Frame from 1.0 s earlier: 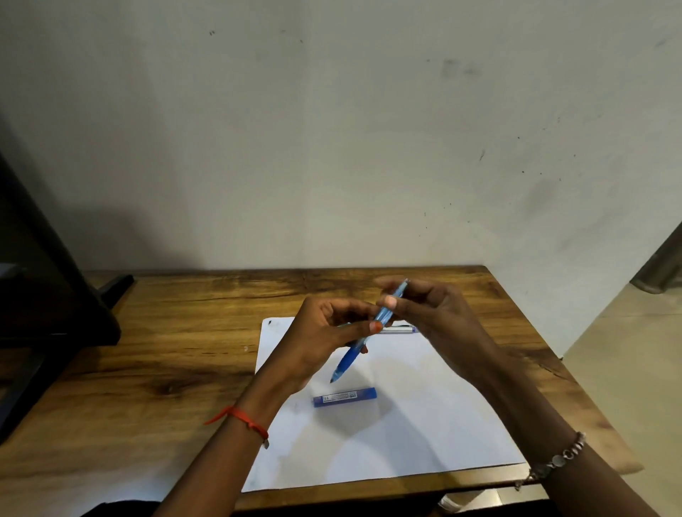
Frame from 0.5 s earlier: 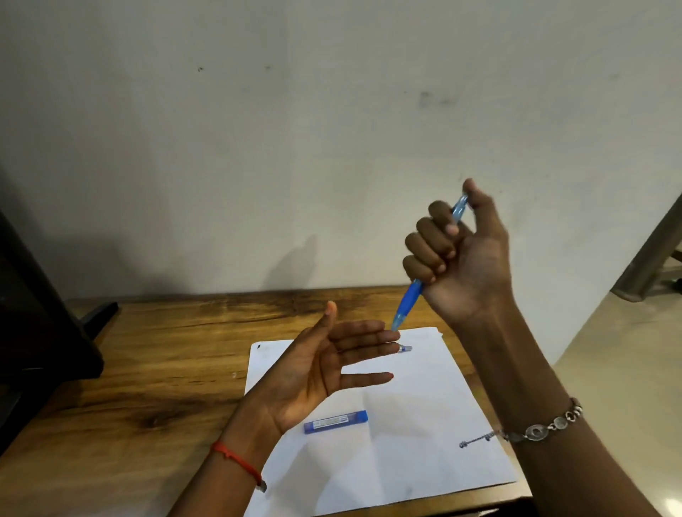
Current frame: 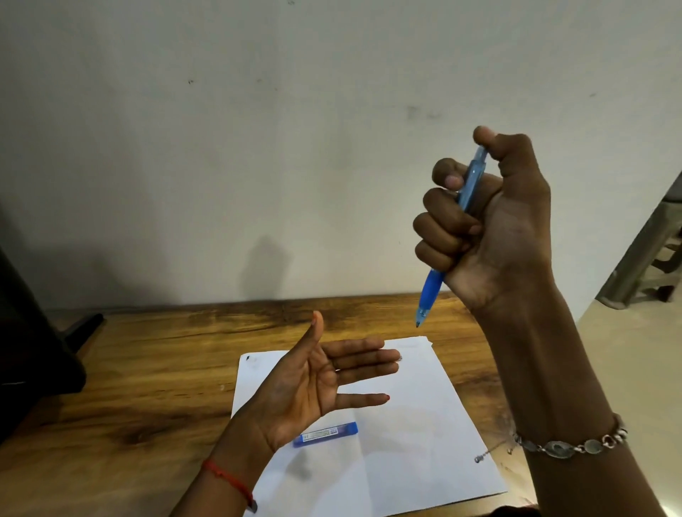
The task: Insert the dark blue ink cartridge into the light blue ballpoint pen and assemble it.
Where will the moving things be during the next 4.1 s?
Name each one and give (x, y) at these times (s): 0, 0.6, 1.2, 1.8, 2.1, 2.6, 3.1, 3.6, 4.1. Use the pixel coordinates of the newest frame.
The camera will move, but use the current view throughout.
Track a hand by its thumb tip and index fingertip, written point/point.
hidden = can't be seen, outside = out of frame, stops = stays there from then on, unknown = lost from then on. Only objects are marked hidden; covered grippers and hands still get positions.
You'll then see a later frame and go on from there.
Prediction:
light blue pen with blue grip: (451, 236) (440, 231) (440, 227) (430, 229) (429, 235) (431, 233) (432, 234) (432, 234) (429, 254)
left hand: (332, 314)/(385, 344) (323, 311)/(383, 341) (341, 320)/(387, 335) (338, 315)/(385, 330) (339, 314)/(388, 329) (342, 315)/(390, 328) (342, 313)/(392, 326) (341, 315)/(398, 326) (322, 319)/(396, 315)
right hand: (476, 136)/(465, 195) (474, 133)/(456, 180) (468, 138)/(445, 180) (456, 148)/(433, 187) (455, 152)/(435, 190) (453, 152)/(436, 191) (456, 155)/(437, 193) (461, 158)/(437, 193) (462, 205)/(449, 220)

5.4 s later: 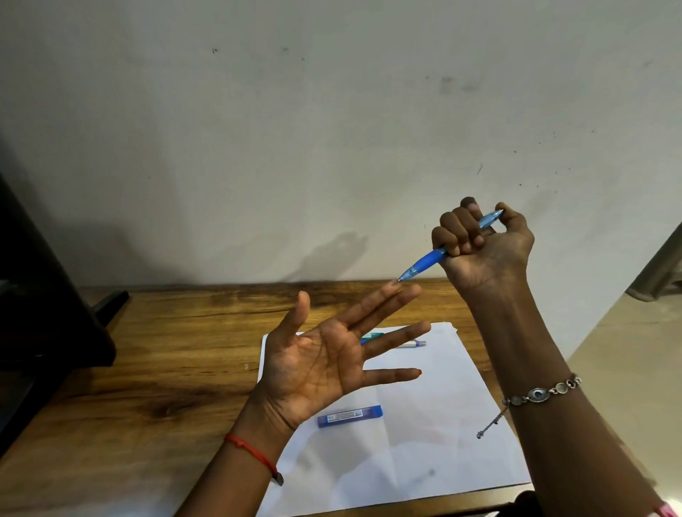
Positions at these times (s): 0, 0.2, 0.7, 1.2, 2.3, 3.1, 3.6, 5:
light blue pen with blue grip: (451, 246) (452, 249) (455, 254) (451, 252) (379, 348) (374, 359) (373, 362) (379, 363)
small blue refill case with white label: (350, 416) (350, 416) (350, 416) (350, 416) (350, 416) (350, 416) (350, 416) (371, 375)
left hand: (342, 297)/(411, 295) (343, 299)/(410, 299) (341, 295)/(408, 298) (337, 294)/(404, 295) (336, 349)/(337, 353) (334, 348)/(326, 344) (336, 356)/(329, 347) (347, 365)/(342, 356)
right hand: (491, 206)/(476, 216) (494, 211)/(477, 221) (496, 217)/(486, 231) (493, 216)/(478, 229) (406, 351)/(400, 339) (397, 362)/(392, 349) (397, 364)/(391, 347) (380, 371)/(378, 354)

